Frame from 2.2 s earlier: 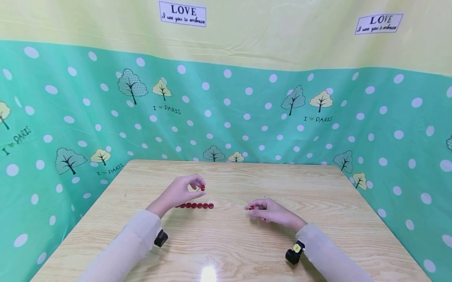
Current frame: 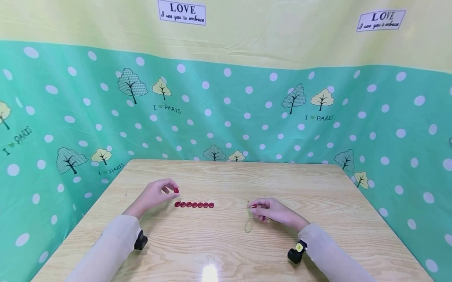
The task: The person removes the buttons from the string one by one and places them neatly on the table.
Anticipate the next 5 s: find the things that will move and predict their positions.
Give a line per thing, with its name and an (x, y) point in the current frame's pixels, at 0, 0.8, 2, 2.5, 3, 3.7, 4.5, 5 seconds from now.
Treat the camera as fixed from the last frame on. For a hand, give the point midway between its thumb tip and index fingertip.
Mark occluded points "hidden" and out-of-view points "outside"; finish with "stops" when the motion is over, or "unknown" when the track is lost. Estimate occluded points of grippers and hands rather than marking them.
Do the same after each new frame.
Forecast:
red button: (177, 190) (171, 202) hidden hidden (171, 204) stops
left hand: (174, 193) (169, 206) (182, 197) (208, 201) (230, 205) (249, 207) stops

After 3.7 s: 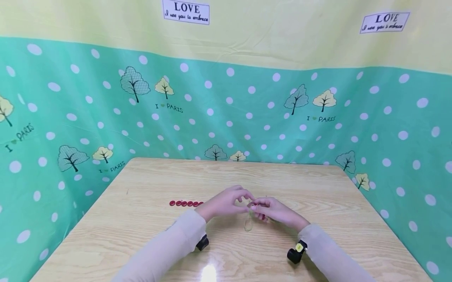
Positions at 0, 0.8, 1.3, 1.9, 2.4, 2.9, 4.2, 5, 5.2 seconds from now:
red button: (254, 204) (252, 203) (250, 204) (245, 202) (236, 198) (232, 197) (209, 192) (194, 192) (193, 192)
thin green string: (249, 219) (247, 220) (245, 219) (247, 212) (245, 209) (244, 208) (238, 207) (231, 204) (231, 205)
left hand: (251, 207) (253, 209) (251, 208) (245, 205) (236, 202) (231, 201) (207, 197) (192, 195) (191, 196)
right hand: (248, 210) (247, 211) (249, 212) (251, 212) (252, 211) (254, 212) stops

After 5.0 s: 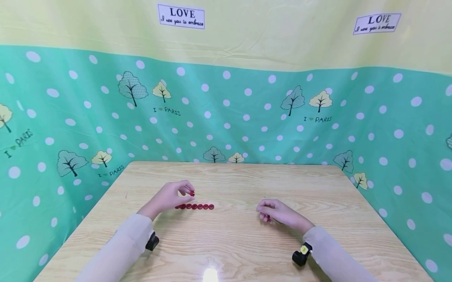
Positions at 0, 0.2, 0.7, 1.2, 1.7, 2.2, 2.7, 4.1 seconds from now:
red button: (192, 193) (191, 194) (189, 193) (186, 194) (179, 194) (170, 198) (165, 202) (165, 205)
thin green string: (230, 205) (230, 206) (238, 215) stops
left hand: (190, 197) (189, 197) (187, 198) (183, 198) (176, 198) (167, 201) (163, 205) (164, 206)

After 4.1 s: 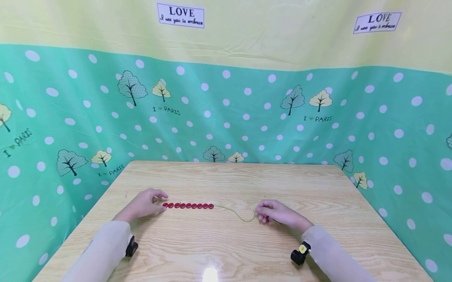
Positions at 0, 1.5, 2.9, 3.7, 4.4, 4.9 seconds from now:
red button: (268, 219) (265, 216) (257, 217) (248, 206) (247, 204) (243, 202)
thin green string: (238, 215) (239, 217) hidden (245, 223) stops
left hand: (163, 206) (230, 211) (257, 219) (250, 211) (247, 208) (242, 206)
right hand: (254, 213) (252, 210) (243, 212) (248, 212) (251, 211) (252, 209)

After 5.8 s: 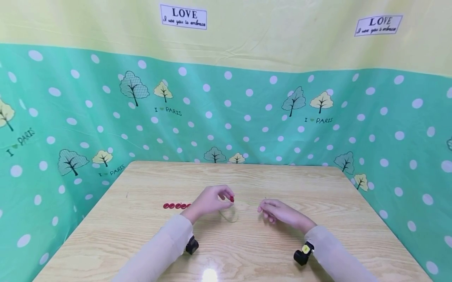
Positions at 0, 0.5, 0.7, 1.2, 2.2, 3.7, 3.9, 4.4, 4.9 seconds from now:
red button: (232, 199) (220, 198) (216, 196) (207, 197) (202, 199) (198, 202) (198, 203) (196, 201) (191, 200)
thin green string: (236, 215) (241, 205) (243, 205) (245, 204) (247, 206) (247, 208) (247, 208) (278, 213) (282, 213)
left hand: (230, 202) (218, 201) (214, 200) (205, 200) (199, 204) (195, 205) (195, 206) (193, 205) (187, 204)
right hand: (258, 210) (265, 211) (267, 211) (274, 210) (283, 210) stops

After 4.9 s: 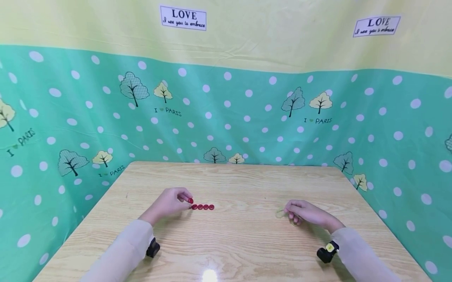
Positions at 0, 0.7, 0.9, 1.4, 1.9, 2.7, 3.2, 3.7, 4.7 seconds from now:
red button: (191, 201) (168, 198) (162, 199) (159, 204) stops
thin green string: (281, 213) (281, 213) (281, 212) (281, 212) (280, 204) (271, 202) (262, 204) (259, 205) (278, 211)
left hand: (187, 204) (165, 200) (159, 202) (156, 207) (158, 205) (207, 204) (240, 207) (256, 211) (234, 211)
right hand: (285, 212) (285, 212) (285, 212) (284, 210) (280, 203) (273, 202) (264, 203) (260, 202) (319, 216)

